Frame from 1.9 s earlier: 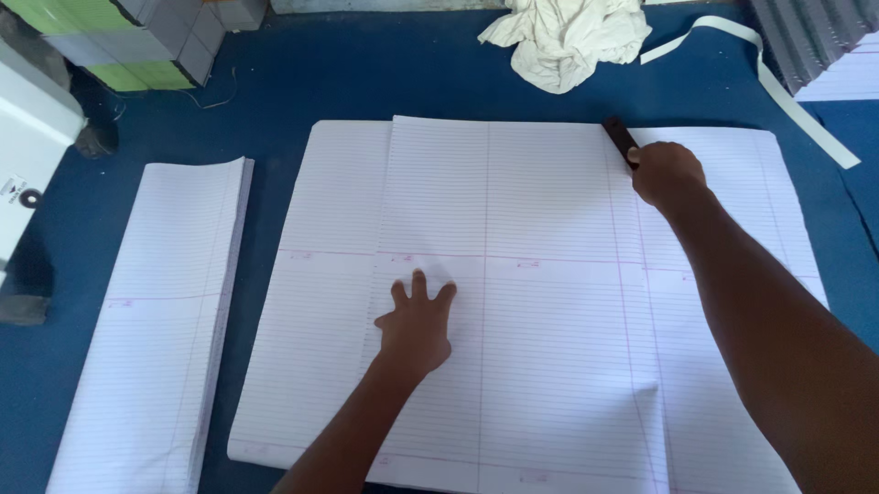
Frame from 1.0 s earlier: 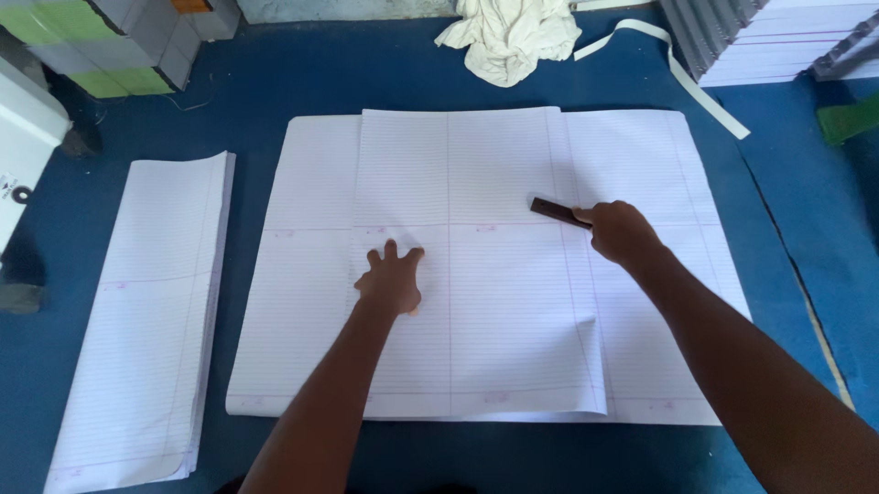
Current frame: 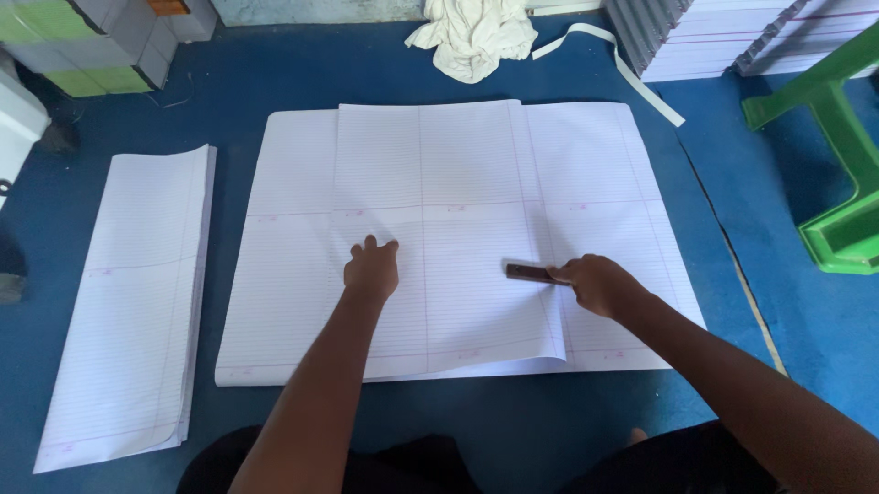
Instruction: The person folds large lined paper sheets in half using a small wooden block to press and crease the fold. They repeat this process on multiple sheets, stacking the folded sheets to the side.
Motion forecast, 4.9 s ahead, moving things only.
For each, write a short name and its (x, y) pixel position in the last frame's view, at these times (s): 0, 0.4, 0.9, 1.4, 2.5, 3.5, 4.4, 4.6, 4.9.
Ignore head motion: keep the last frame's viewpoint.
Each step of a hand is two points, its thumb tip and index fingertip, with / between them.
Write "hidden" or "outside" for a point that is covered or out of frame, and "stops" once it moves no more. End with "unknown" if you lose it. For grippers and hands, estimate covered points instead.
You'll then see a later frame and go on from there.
small dark brown wooden block: (544, 276) (551, 315) (556, 344) (557, 361) (645, 245) (643, 264) stops
folded white lined paper sheets: (439, 226) (440, 226) (440, 225) (439, 225) (440, 227) (440, 227) (443, 229) (427, 229) (419, 232)
left hand: (382, 268)/(392, 241) (383, 269)/(392, 243) (385, 268)/(393, 245) (382, 271)/(386, 248) (386, 281)/(382, 252) (331, 259)/(325, 256) (355, 263)/(350, 261) stops
right hand: (577, 286)/(548, 266) (587, 320)/(555, 304) (588, 349)/(561, 332) (586, 361)/(563, 349) (646, 270)/(652, 248) (546, 247)/(562, 236) (461, 212)/(486, 220) (444, 246)/(465, 225) (460, 259)/(466, 220)

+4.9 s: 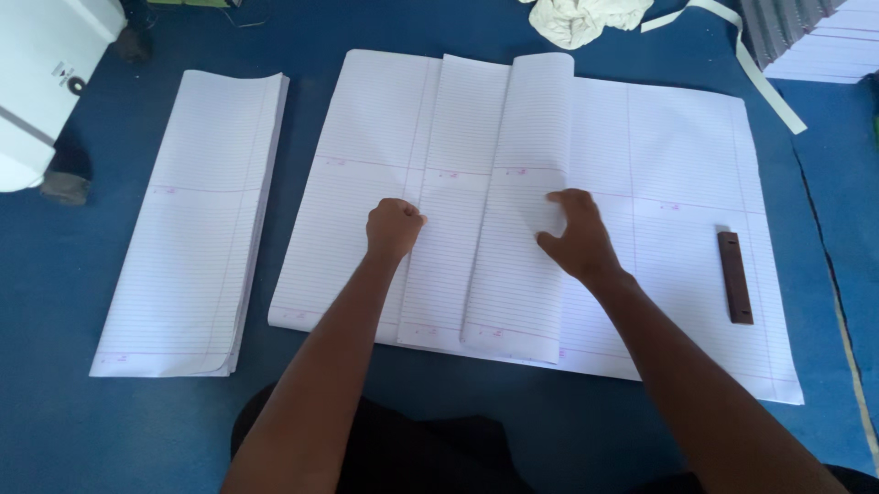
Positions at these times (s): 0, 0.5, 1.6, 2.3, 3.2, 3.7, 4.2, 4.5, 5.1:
folded white lined paper sheets: (494, 200) (488, 202) (479, 197) stops
left hand: (424, 219)/(418, 224) (430, 222)/(416, 222) (429, 233)/(412, 218) (413, 228)/(415, 219) (412, 227)/(415, 220) (415, 223)/(415, 223) (425, 221)/(415, 223) (421, 221)/(409, 221) (435, 219)/(438, 208)
right hand: (538, 237)/(551, 196) (507, 243)/(540, 196) (511, 220)/(524, 189) (498, 222)/(515, 190) (493, 224)/(510, 193) (491, 227)/(510, 194) (489, 230)/(508, 197) (489, 230)/(508, 196) (533, 214)/(544, 189)

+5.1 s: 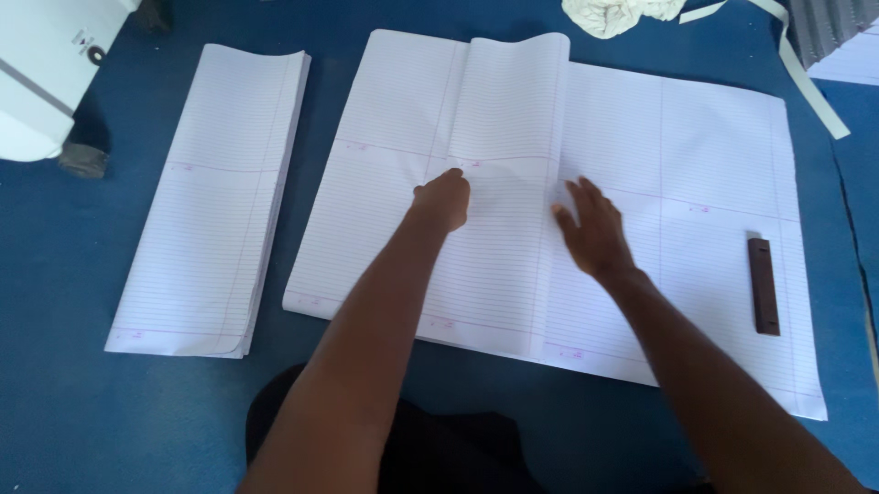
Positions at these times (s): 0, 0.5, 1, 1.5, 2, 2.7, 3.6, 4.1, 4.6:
small dark brown wooden block: (762, 285) (757, 286) (753, 287) (614, 218) (536, 244) (547, 206) (553, 137) (554, 105) (557, 75)
left hand: (456, 208)/(459, 197) (466, 239)/(475, 177) (463, 238)/(482, 181) (463, 236)/(483, 181) (463, 234)/(484, 181) (461, 230)/(482, 180) (459, 228)/(482, 177) (467, 206)/(481, 175) (468, 207)/(480, 174)
right hand: (558, 208)/(571, 182) (713, 256)/(731, 226) (730, 282)/(759, 252) (615, 229)/(619, 194) (550, 259)/(523, 245) (557, 227)/(534, 215) (560, 165)/(543, 156) (562, 130)/(548, 124) (573, 113)/(552, 94)

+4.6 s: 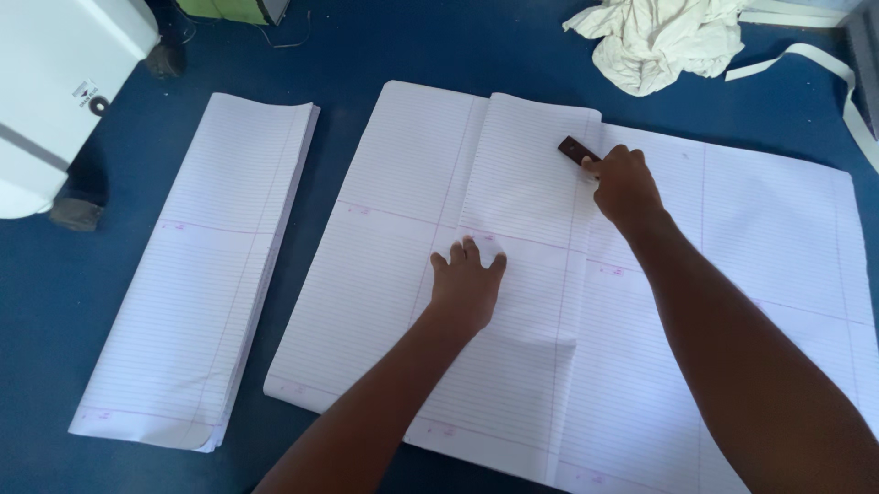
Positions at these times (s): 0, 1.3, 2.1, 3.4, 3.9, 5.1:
small dark brown wooden block: (592, 163) (595, 124) (586, 187) (576, 325) (572, 373) outside
folded white lined paper sheets: (521, 262) (521, 259) (519, 267) (525, 272) (525, 267) (527, 282)
left hand: (482, 291)/(497, 253) (483, 294)/(501, 252) (480, 286)/(501, 256) (475, 298)/(482, 277) (473, 299)/(469, 279) (481, 336)/(480, 322)
right hand: (607, 186)/(583, 162) (610, 147)/(592, 124) (607, 208)/(584, 178) (598, 336)/(568, 300) (597, 384)/(559, 345) outside/(548, 466)

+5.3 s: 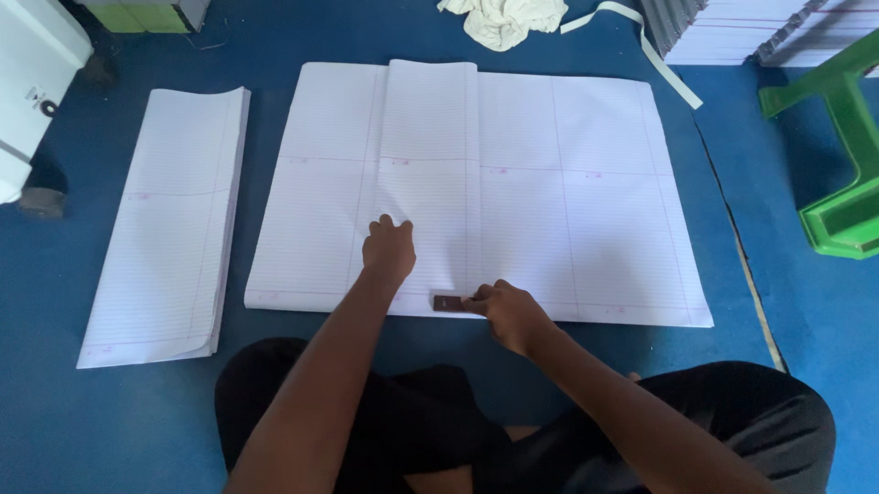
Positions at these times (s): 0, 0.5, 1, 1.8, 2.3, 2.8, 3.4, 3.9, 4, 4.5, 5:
small dark brown wooden block: (471, 305) (471, 303) (583, 238) (713, 266) (712, 290) stops
folded white lined paper sheets: (429, 180) (428, 178) (428, 180) (428, 180) (428, 180) (430, 179) (423, 175) (414, 167) (412, 162) (382, 166) (360, 171)
left hand: (403, 245)/(404, 231) (417, 260)/(412, 235) (419, 265)/(410, 237) (423, 266)/(417, 242) (484, 276)/(458, 240) (483, 255)/(462, 220) (462, 221)/(449, 192) (435, 182)/(428, 174) (423, 174)/(419, 168) (367, 166)/(373, 159) (325, 197)/(328, 200)
right hand: (491, 315)/(464, 302) (495, 313)/(465, 297) (605, 246)/(580, 232) (709, 275)/(715, 258) (709, 300)/(709, 286) (706, 277)/(713, 267) (660, 236)/(668, 230) (499, 221)/(493, 234) (473, 229)/(468, 247) (420, 216)/(410, 243) (401, 225)/(416, 234)

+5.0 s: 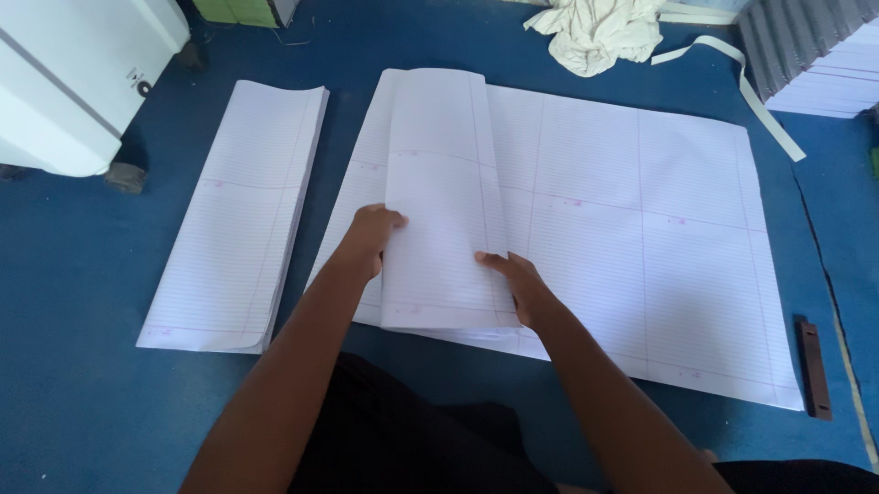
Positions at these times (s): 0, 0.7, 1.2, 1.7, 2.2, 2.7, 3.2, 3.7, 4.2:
folded white lined paper sheets: (442, 192) (435, 199) (375, 168) (253, 182) (237, 210) stops
left hand: (405, 216)/(404, 217) (396, 232)/(380, 217) (329, 197)/(315, 183) (195, 198)/(182, 185) (172, 236)/(160, 222) (178, 244)/(154, 234) (174, 245)/(157, 243) (167, 250)/(144, 230) (298, 243)/(298, 225)
right hand: (479, 255)/(487, 262) (462, 257)/(466, 254) (393, 229)/(401, 224) (257, 242)/(271, 230) (223, 269)/(243, 257) (234, 279)/(271, 267) (226, 289)/(261, 289) (235, 259)/(266, 258) (332, 226)/(335, 232)

